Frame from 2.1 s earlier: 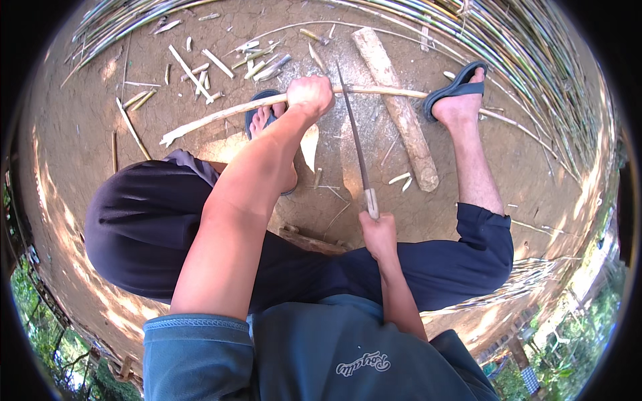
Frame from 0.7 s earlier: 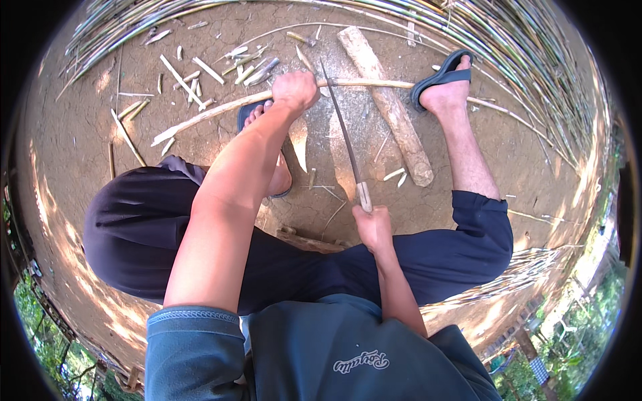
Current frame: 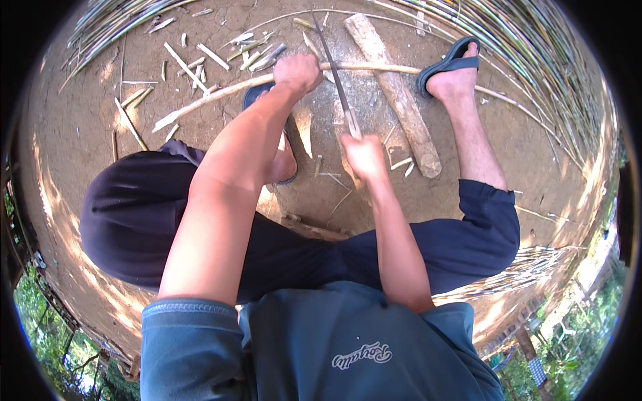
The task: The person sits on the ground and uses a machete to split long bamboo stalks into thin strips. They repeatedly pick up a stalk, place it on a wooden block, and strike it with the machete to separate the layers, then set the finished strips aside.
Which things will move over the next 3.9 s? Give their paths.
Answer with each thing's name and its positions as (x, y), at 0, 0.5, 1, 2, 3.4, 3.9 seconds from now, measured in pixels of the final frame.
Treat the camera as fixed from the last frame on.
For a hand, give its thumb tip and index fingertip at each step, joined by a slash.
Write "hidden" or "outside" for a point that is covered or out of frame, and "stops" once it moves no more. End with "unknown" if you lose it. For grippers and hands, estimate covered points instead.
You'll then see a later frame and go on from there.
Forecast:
hand saw: (340, 88) (346, 116) (356, 123) (348, 107) (342, 97) (321, 66)
long tan bamboo stalk: (381, 67) (381, 68) (386, 65) (380, 56) (377, 58) (367, 56)
left hand: (311, 68)/(306, 71) (312, 72)/(305, 72) (317, 62)/(311, 63) (313, 56)/(307, 58) (308, 62)/(302, 62) (300, 60)/(294, 61)
right hand: (346, 139)/(347, 154) (354, 156)/(357, 169) (363, 174)/(365, 170) (357, 160)/(361, 177) (352, 156)/(356, 162) (329, 116)/(335, 133)

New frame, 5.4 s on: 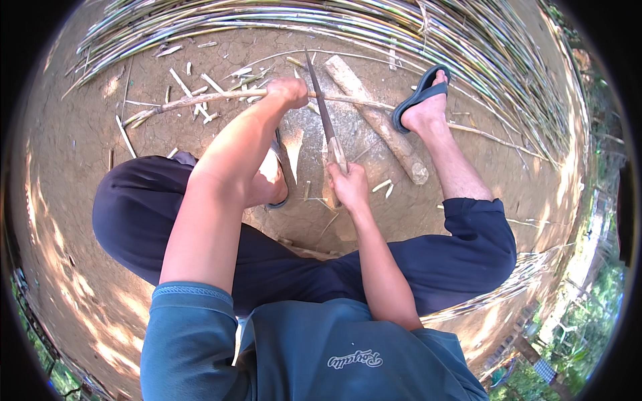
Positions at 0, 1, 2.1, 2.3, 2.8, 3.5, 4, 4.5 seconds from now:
hand saw: (326, 120) (318, 129) (319, 136) (317, 135) (317, 132) (317, 118) (315, 134) (345, 165)
long tan bamboo stalk: (361, 101) (366, 117) (366, 121) (365, 122) (361, 124) (361, 123) (361, 123) (361, 116)
left hand: (298, 93)/(294, 94) (303, 115)/(296, 112) (306, 123)/(299, 121) (307, 123)/(300, 121) (308, 127)/(299, 125) (307, 128)/(300, 126) (307, 127)/(298, 125) (307, 117)/(296, 110)
right hand: (329, 164)/(332, 175) (317, 170)/(317, 189) (314, 179)/(313, 206) (314, 175)/(313, 200) (308, 174)/(307, 198) (312, 151)/(311, 177) (310, 177)/(311, 190) (337, 182)/(332, 199)

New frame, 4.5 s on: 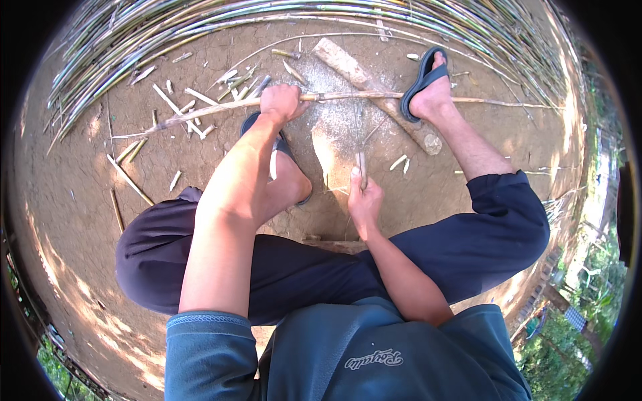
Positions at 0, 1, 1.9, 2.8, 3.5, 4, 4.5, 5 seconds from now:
hand saw: (360, 150) (340, 142) stops
long tan bamboo stalk: (363, 94) (424, 43) (547, 159) (507, 104) (563, 207) (547, 274) (515, 289) (492, 272)
short bamboo offcut: hidden hidden hidden (109, 173) (443, 9) (362, 6) (317, 18) (317, 22)
left hand: (307, 105)/(293, 101) (221, 32)/(205, 28) (124, 179)/(99, 188) (138, 212)/(150, 232) (378, 7)/(355, 7) (306, 26)/(286, 23) (263, 34)/(248, 33) (267, 52)/(260, 39)
right hand: (356, 170)/(353, 187) (398, 125)/(424, 125) (481, 76)/(476, 106) (493, 83)/(488, 89) (558, 211)/(557, 209) (533, 275)/(536, 272) (500, 285)/(502, 282) (473, 284)/(474, 290)

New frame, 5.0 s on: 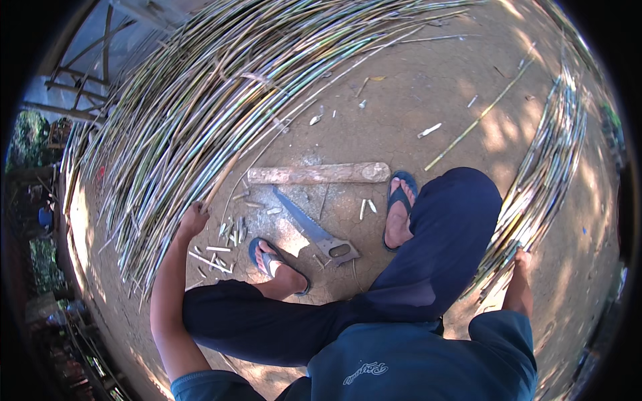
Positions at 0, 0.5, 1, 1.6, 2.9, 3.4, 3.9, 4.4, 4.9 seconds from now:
long tan bamboo stalk: (537, 216) (545, 176) hidden hidden hidden hidden hidden hidden hidden
short bamboo offcut: (222, 178) (173, 220) (199, 292) hidden hidden (173, 271) stops
wooden log: (319, 173) (319, 173) (319, 173) (305, 186) (318, 154) (325, 152) (301, 159) (286, 172) (292, 177)
long pale bamboo stalk: hidden (256, 137) (256, 137) (260, 136) (292, 131) (211, 152) (240, 148) (315, 161) (309, 116)
left hand: (215, 216)/(208, 208) (174, 254)/(168, 247) (198, 280)/(194, 271) (215, 189)/(207, 183) (236, 179)/(234, 176) (170, 252)/(167, 263) (190, 250)/(186, 264) (249, 229)/(242, 235) (275, 183)/(269, 188)
right hand: (527, 243)/(533, 246) (503, 212)/(514, 216) (440, 105)/(438, 99) (324, 195)/(329, 173) (400, 49)/(400, 53) (340, 149)/(362, 134) (331, 193)/(335, 166) (326, 209)/(331, 181) (333, 214)/(351, 193)

